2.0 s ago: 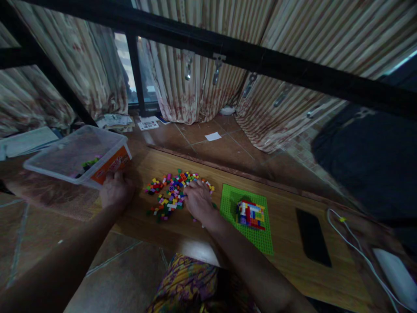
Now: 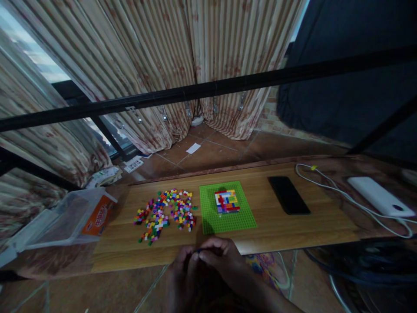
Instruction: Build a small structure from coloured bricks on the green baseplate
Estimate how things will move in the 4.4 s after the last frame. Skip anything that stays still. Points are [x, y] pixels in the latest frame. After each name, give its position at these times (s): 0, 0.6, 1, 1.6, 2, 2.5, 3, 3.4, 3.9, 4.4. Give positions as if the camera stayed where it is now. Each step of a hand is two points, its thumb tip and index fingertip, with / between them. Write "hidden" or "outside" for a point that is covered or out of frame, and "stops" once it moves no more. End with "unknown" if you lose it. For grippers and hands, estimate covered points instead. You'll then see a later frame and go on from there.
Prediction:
small blue brick: [197, 251] [233, 232] [242, 211] hidden hidden hidden hidden hidden hidden hidden
left hand: [198, 256]/[200, 259] [187, 237]/[188, 238] [172, 218]/[174, 221] [173, 217]/[172, 212] [175, 221]/[175, 219] [180, 223]/[181, 223] [180, 225]/[182, 224] [182, 226]/[183, 225] [149, 238]/[149, 236] [122, 225]/[121, 222]
right hand: [199, 255]/[199, 257] [235, 227]/[233, 233] [245, 211]/[243, 211] [227, 202]/[221, 205] [226, 205]/[219, 205] [225, 201]/[221, 197] [225, 202]/[219, 199] [225, 201]/[219, 196] [232, 230]/[227, 226] [232, 238]/[228, 235]

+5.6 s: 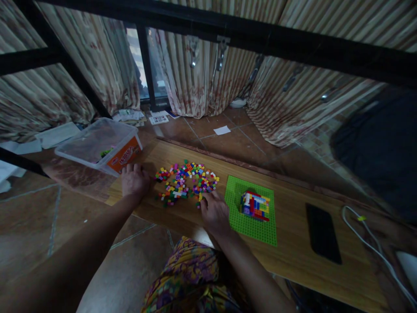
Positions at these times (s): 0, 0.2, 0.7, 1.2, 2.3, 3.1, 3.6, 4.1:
right hand: [203, 200]/[200, 198] [201, 201]/[200, 197] [202, 201]/[200, 198] [199, 198]/[200, 197] [193, 193]/[194, 194] [196, 189]/[194, 190] [210, 198]/[204, 197] [201, 192]/[199, 189]

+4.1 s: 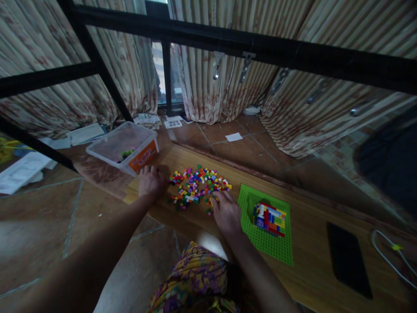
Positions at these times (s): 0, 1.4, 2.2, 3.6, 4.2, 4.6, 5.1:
right hand: [214, 198]/[211, 195] [278, 215]/[275, 214] [277, 215]/[273, 214] [208, 236]/[201, 236] [198, 230]/[191, 232] [198, 233]/[192, 232] [198, 234]/[191, 233]

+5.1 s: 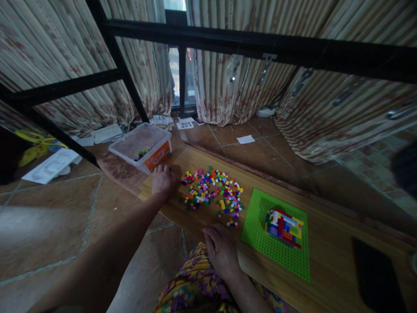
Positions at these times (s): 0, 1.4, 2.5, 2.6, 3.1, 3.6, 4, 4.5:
small orange brick: hidden hidden hidden hidden [213, 176] [251, 230] [304, 231] [288, 229]
right hand: [208, 235]/[201, 233] [236, 228]/[230, 221] [215, 175]/[210, 172] [215, 175]/[209, 173] [215, 177]/[209, 176] [254, 234]/[249, 227] [308, 235]/[298, 227] [293, 232]/[286, 225]

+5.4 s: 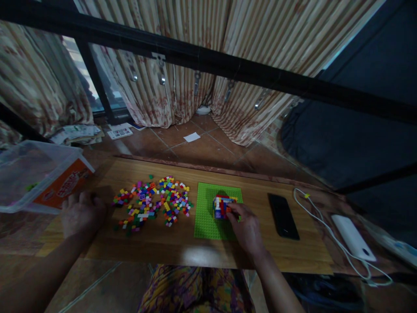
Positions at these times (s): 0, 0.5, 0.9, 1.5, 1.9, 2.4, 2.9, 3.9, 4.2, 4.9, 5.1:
right hand: [230, 212]/[226, 206] [231, 211]/[227, 204] [234, 215]/[230, 208] [231, 217]/[230, 206] [228, 219]/[227, 207] [227, 218]/[226, 208] [216, 235]/[211, 225] [161, 217]/[156, 218] [149, 222]/[145, 220] [150, 218]/[143, 220] [151, 217]/[147, 221]

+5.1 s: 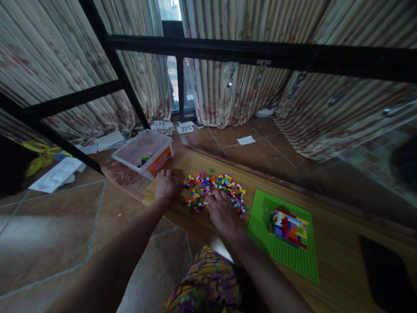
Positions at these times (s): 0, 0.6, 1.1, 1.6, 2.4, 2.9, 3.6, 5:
small white brick: hidden [233, 206] [257, 237] [269, 260] [291, 273] [271, 276] [258, 279] [292, 230]
small yellow brick: hidden [229, 209] [252, 242] hidden hidden hidden hidden hidden
left hand: [174, 177]/[174, 174] [174, 176]/[173, 174] [208, 213]/[203, 205] [274, 274]/[264, 271] [271, 266]/[263, 266] [273, 285]/[262, 283] [234, 243]/[229, 242] [216, 203]/[217, 200]
right hand: [210, 203]/[206, 205] [236, 207]/[231, 205] [256, 239]/[250, 242] [270, 267]/[264, 262] [304, 276]/[291, 268] [269, 277]/[263, 272] [258, 280]/[255, 276] [295, 239]/[293, 235]

